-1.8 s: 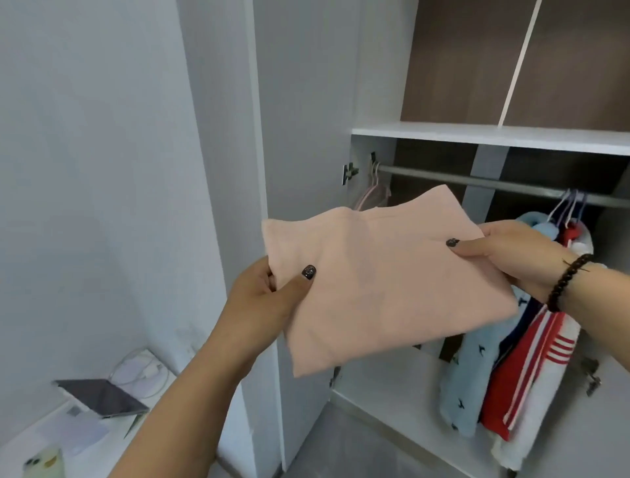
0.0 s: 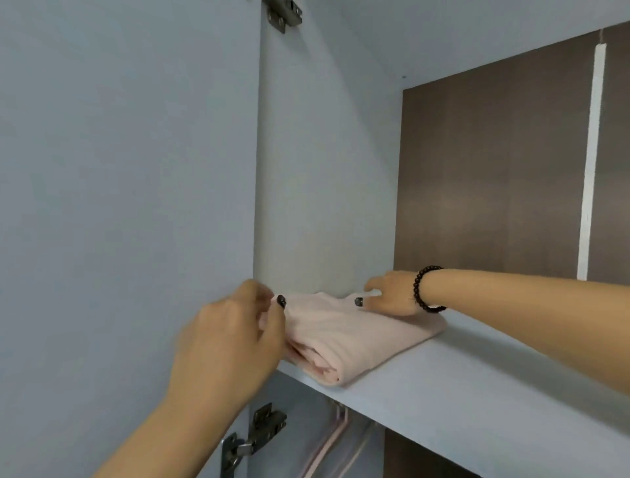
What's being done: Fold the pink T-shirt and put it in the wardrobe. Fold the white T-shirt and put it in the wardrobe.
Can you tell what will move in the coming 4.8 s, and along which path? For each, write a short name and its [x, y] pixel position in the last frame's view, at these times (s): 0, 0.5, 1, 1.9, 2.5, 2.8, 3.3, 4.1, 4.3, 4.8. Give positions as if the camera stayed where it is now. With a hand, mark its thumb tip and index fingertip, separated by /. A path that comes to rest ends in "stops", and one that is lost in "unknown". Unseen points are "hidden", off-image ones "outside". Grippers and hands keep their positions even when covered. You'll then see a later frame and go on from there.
folded pink T-shirt: [349, 333] [344, 330] [342, 331] [319, 351] stops
left hand: [278, 300]/[277, 298] [356, 353]/[349, 327] [325, 371]/[332, 337] unknown

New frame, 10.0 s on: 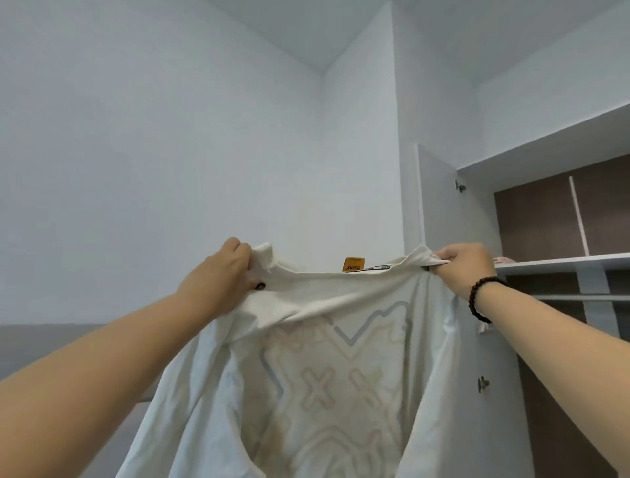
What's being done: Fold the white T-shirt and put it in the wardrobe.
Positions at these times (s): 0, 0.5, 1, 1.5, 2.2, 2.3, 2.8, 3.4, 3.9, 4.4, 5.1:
white printed T-shirt: [315, 379] [422, 419] [470, 449] [447, 461] [499, 454] [519, 459] [515, 469] [436, 456] [338, 447] outside outside
left hand: [259, 277]/[243, 267] [326, 300]/[317, 288] [322, 303]/[329, 302] [334, 334]/[322, 349] [422, 324]/[414, 302] [442, 328]/[434, 303] [481, 304]/[486, 324] [318, 281]/[313, 269] [193, 277]/[188, 278] outside outside
right hand: [420, 264]/[426, 266] [500, 328]/[511, 311] [560, 347]/[584, 350] [520, 341]/[556, 364] [454, 302]/[440, 310] [466, 292]/[453, 299] [521, 362]/[514, 346] [545, 364]/[546, 369] [469, 240]/[484, 268] [394, 231]/[439, 244] outside

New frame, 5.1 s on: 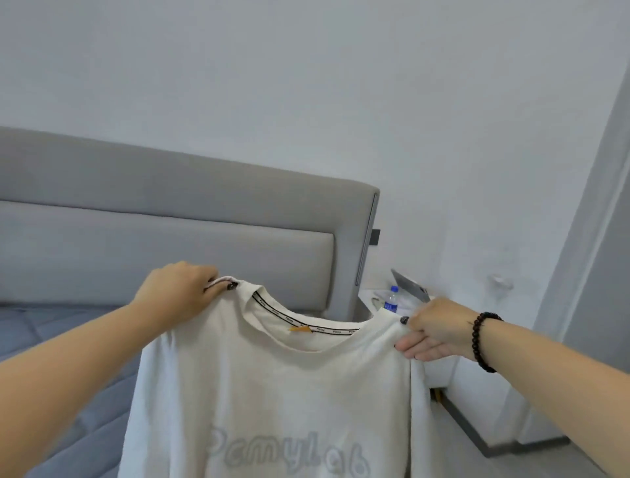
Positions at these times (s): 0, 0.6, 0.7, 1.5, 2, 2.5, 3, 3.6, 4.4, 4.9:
white printed T-shirt: [285, 399] [267, 325] [263, 362] [269, 404] [271, 442] [274, 436] [284, 454] outside outside outside
left hand: [229, 274]/[200, 287] [225, 251]/[214, 234] [244, 317]/[229, 295] [257, 413]/[236, 407] outside outside outside outside outside outside
right hand: [410, 322]/[406, 331] [298, 275]/[300, 252] [283, 321]/[281, 294] [286, 434]/[290, 427] outside outside outside outside outside outside

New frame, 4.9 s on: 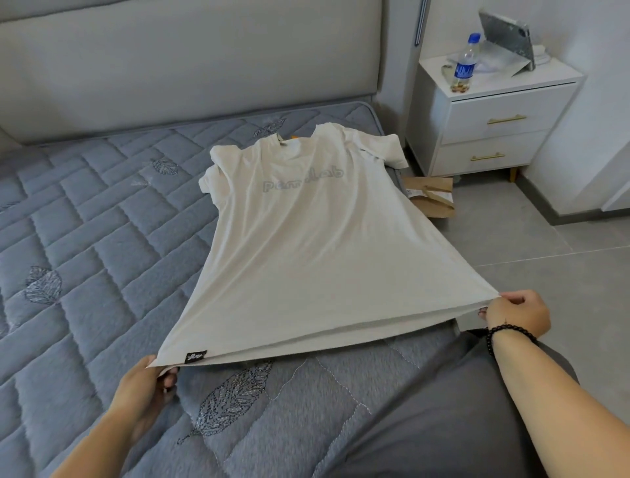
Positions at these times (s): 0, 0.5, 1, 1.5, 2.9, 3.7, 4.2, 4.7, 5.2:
white printed T-shirt: [313, 241] [307, 253] [310, 252] [313, 248] [309, 225] [313, 214] [314, 225] [318, 216] [311, 230]
left hand: [168, 369]/[165, 370] [166, 393]/[161, 392] [183, 407]/[165, 392] [318, 253]/[304, 233] [348, 220]/[336, 206] [350, 218]/[340, 201] [353, 225]/[352, 204] stops
right hand: [499, 312]/[497, 300] [479, 317]/[470, 319] [472, 328]/[474, 323] [365, 305]/[364, 274] [427, 117]/[424, 136] [398, 185]/[405, 198] [408, 181]/[399, 192] [409, 140]/[405, 140] [338, 185]/[336, 173]

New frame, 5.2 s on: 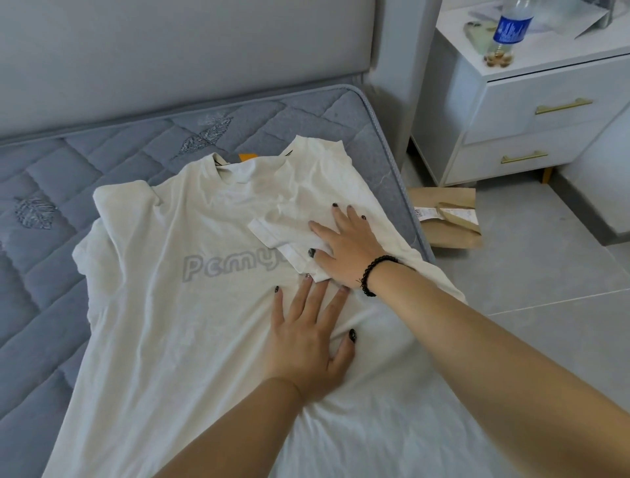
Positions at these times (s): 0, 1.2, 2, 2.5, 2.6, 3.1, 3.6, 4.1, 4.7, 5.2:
white printed T-shirt: [276, 325] [268, 323] [270, 318] [271, 333] [271, 333] [271, 333] [271, 333] [256, 312] [222, 300] [211, 278]
left hand: [348, 336]/[341, 289] [346, 331]/[321, 278] [346, 336]/[334, 284] [343, 327]/[320, 277] [340, 324]/[317, 274] [190, 373]/[193, 323] [164, 367]/[172, 337] [76, 249]/[88, 272] [92, 244]/[77, 244] [61, 250]/[59, 233]
right hand: [316, 249]/[312, 222] [331, 179]/[355, 161] [378, 230]/[408, 209] [347, 255]/[340, 228] [343, 262]/[339, 233] [343, 264]/[339, 234] [182, 273]/[165, 251] [180, 277]/[175, 256] [104, 202]/[62, 201] [101, 229]/[106, 219]

